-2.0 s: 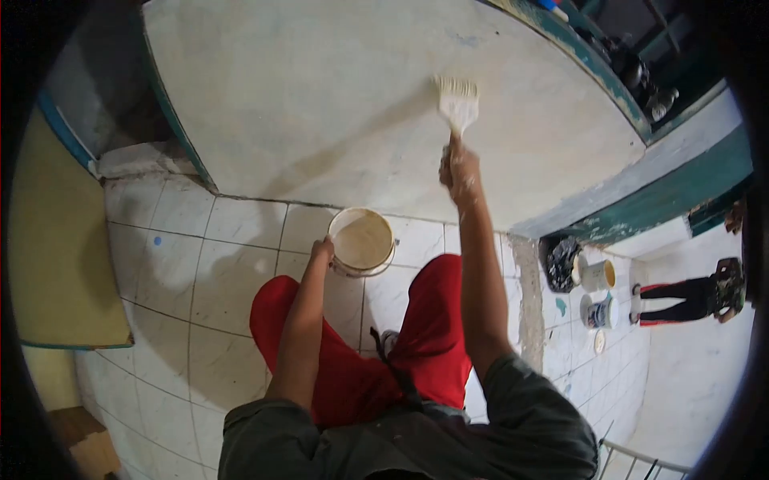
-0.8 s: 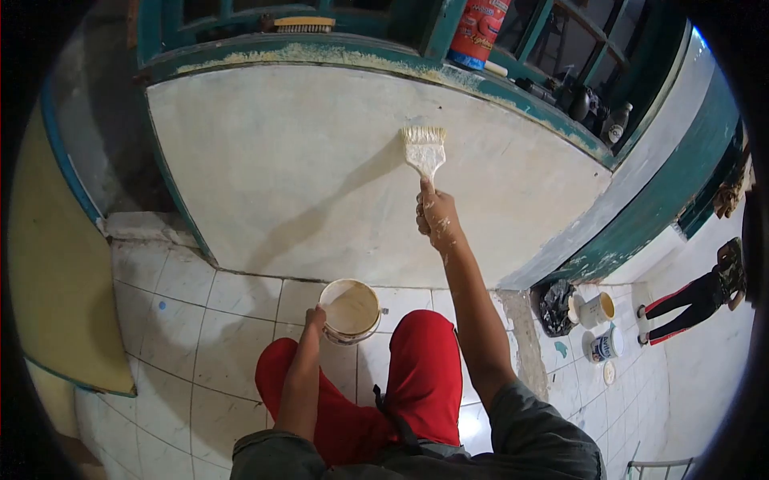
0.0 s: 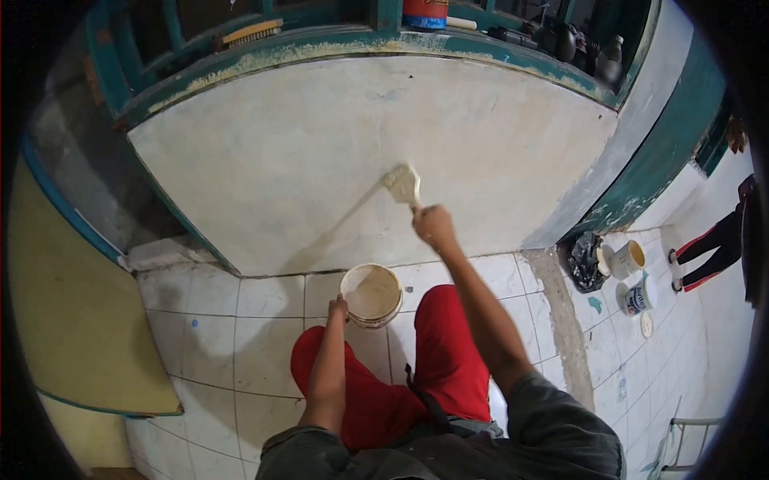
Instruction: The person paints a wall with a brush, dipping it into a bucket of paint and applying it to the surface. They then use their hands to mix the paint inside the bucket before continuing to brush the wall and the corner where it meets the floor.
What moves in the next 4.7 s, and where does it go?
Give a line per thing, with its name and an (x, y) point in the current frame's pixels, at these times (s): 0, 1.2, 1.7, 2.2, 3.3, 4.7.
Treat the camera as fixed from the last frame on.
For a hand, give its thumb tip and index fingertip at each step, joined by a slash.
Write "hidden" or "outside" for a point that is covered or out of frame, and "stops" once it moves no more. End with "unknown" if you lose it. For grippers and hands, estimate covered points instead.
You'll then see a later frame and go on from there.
wide white paintbrush: (405, 188) (399, 130) (368, 279) (370, 294) (400, 258) (460, 131)
small bucket of cream paint: (370, 295) (374, 293) (376, 290) (373, 292) (375, 292) (331, 302)
left hand: (339, 294)/(341, 302) (344, 292)/(344, 301) (349, 292)/(347, 300) (343, 292)/(341, 301) (344, 293)/(341, 301) (306, 316)/(310, 323)
right hand: (415, 203)/(419, 217) (421, 168)/(421, 172) (385, 270)/(385, 266) (377, 292)/(377, 290) (424, 265)/(426, 271) (471, 154)/(463, 167)

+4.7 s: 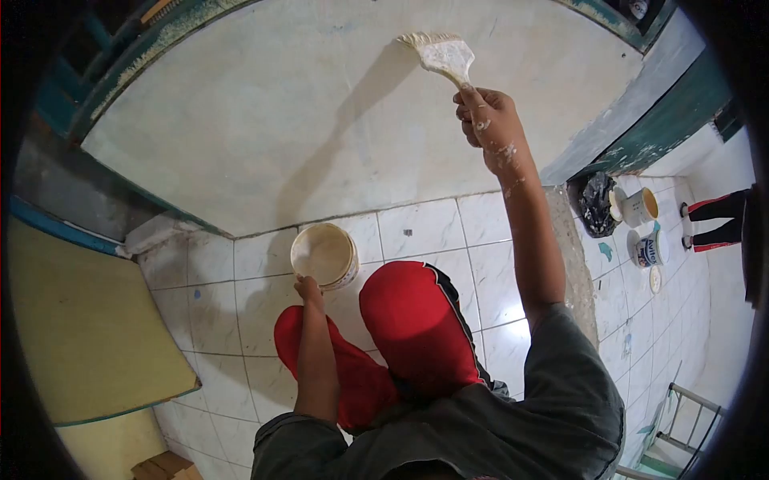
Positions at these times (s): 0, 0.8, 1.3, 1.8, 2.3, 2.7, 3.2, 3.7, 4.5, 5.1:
wide white paintbrush: (448, 60) (411, 200) (407, 208) (466, 105) (419, 201) (429, 150) (455, 108) (424, 172) (411, 183) (426, 34)
left hand: (299, 275)/(305, 280) (297, 273)/(304, 274) (298, 273)/(303, 276) (299, 271)/(307, 274) (300, 271)/(308, 272) (299, 271)/(306, 275) (300, 271)/(308, 274) (299, 271)/(309, 273) (304, 269)/(314, 271) (309, 265)/(318, 268)
right hand: (465, 89)/(456, 106) (414, 213)/(414, 225) (406, 215)/(405, 223) (470, 138)/(465, 155) (419, 209)/(420, 222) (440, 165)/(434, 168) (459, 135)/(457, 155) (427, 179)/(432, 194) (413, 194)/(416, 210) (438, 71)/(436, 98)

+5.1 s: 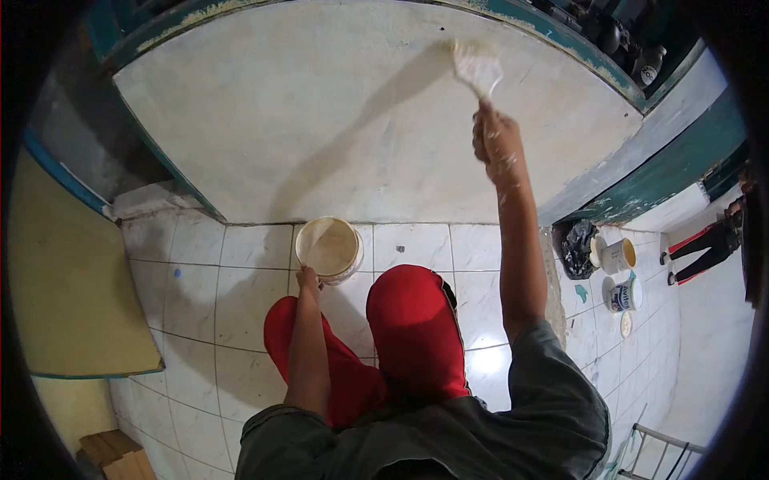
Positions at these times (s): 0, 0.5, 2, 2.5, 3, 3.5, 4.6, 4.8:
wide white paintbrush: (479, 71) (418, 177) (389, 195) (404, 126) (385, 192) (347, 211) (365, 271) (376, 284)
small bucket of cream paint: (329, 250) (329, 248) (330, 253) (332, 250) (328, 258) (332, 255) (357, 277) (366, 287)
left hand: (303, 262)/(311, 267) (301, 264)/(313, 270) (304, 270)/(315, 276) (308, 267)/(317, 271) (301, 275)/(311, 280) (310, 275)/(311, 284) (323, 268)/(325, 278) (340, 273)/(337, 279)
right hand: (482, 102)/(475, 125) (418, 196)/(416, 213) (387, 208)/(390, 212) (405, 151)/(402, 172) (385, 202)/(389, 222) (382, 214)/(388, 218) (388, 272)/(380, 270) (393, 290)/(385, 285)

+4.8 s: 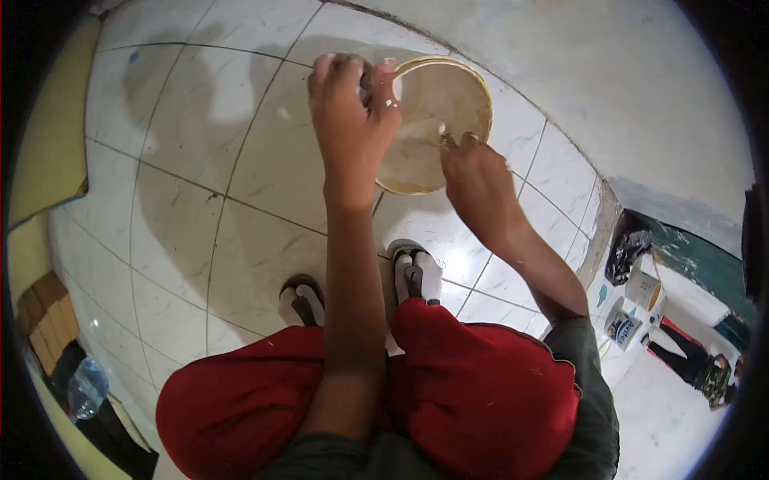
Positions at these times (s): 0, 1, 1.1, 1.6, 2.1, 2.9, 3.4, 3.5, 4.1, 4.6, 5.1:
wide white paintbrush: (437, 133) (415, 88) (413, 101) (409, 96) (421, 101) (403, 136) (448, 124) (463, 109) (504, 68) hidden (471, 53)
small bucket of cream paint: (427, 125) (412, 125) (414, 123) (423, 124) (414, 121) (427, 123) (390, 94) (377, 85) (289, 45) stops
left hand: (382, 67)/(366, 79) (386, 62)/(369, 78) (389, 61)/(372, 77) (398, 62)/(382, 79) (389, 51)/(376, 74) (405, 57)/(385, 77) (315, 54)/(319, 83) (294, 64)/(308, 93) (350, 185)/(377, 179) (313, 144)/(359, 118) (264, 126)/(300, 113)
right hand: (465, 162)/(454, 143) (427, 123)/(428, 115) (425, 134)/(425, 131) (421, 125)/(419, 111) (432, 126)/(432, 121) (430, 150)/(427, 148) (500, 179)/(494, 157) (503, 167)/(489, 150) (504, 108)/(498, 102) (654, 32)/(637, 25) (475, 75)/(465, 83)

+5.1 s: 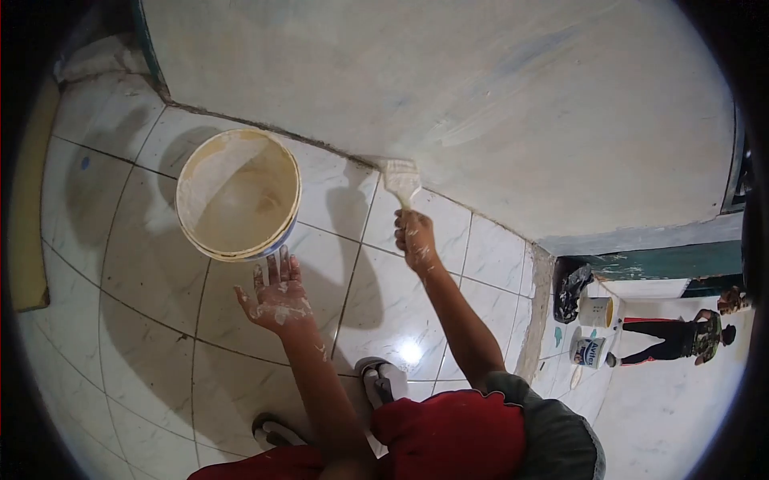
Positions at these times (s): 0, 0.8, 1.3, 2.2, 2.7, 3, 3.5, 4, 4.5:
wide white paintbrush: (402, 184) (425, 175) (585, 77) (526, 101) (546, 103) hidden hidden (604, 33) hidden
small bucket of cream paint: (239, 196) (239, 196) (239, 196) (239, 196) (262, 222) (315, 232) (342, 242) (348, 229) (355, 233)
left hand: (233, 287)/(258, 263) (240, 285)/(264, 256) (241, 297)/(268, 266) (246, 287)/(263, 264) (247, 253)/(267, 238) (301, 151)/(322, 167) (347, 160)/(359, 183) (347, 158)/(355, 173) (392, 172)/(395, 185)
right hand: (408, 205)/(399, 213) (424, 192)/(418, 202) (569, 126)/(546, 131) (512, 143)/(497, 160) (566, 145)/(568, 158) unknown

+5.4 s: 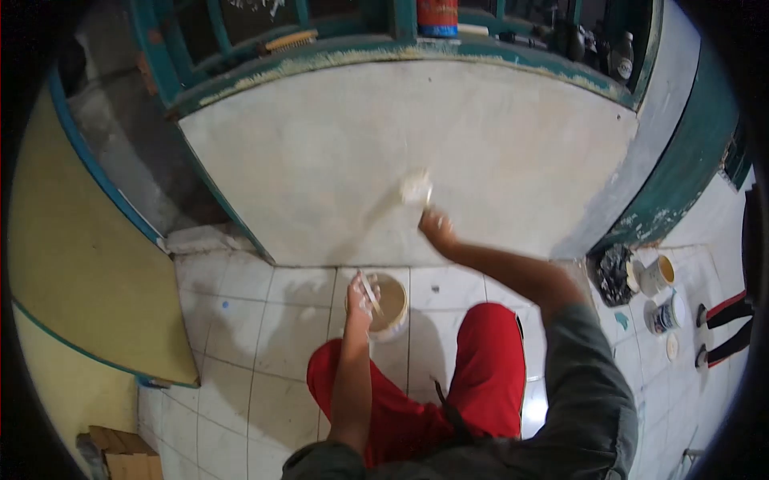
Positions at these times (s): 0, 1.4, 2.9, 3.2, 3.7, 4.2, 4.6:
wide white paintbrush: (417, 190) (413, 234) (463, 207) (462, 216) (475, 209) (510, 152) (488, 232)
small bucket of cream paint: (377, 305) (354, 321) (386, 294) (410, 278) (410, 263) (466, 289) (477, 298)
left hand: (357, 272)/(366, 273) (344, 290)/(352, 295) (370, 263)/(377, 271) (399, 239)/(401, 247) (425, 237)/(416, 243) (477, 273)/(466, 268) (486, 297)/(469, 290)
right hand: (434, 219)/(432, 213) (417, 233)/(415, 241) (464, 223)/(461, 236) (463, 227)/(463, 242) (476, 228)/(474, 241) (513, 174)/(511, 190) (487, 244)/(486, 257)

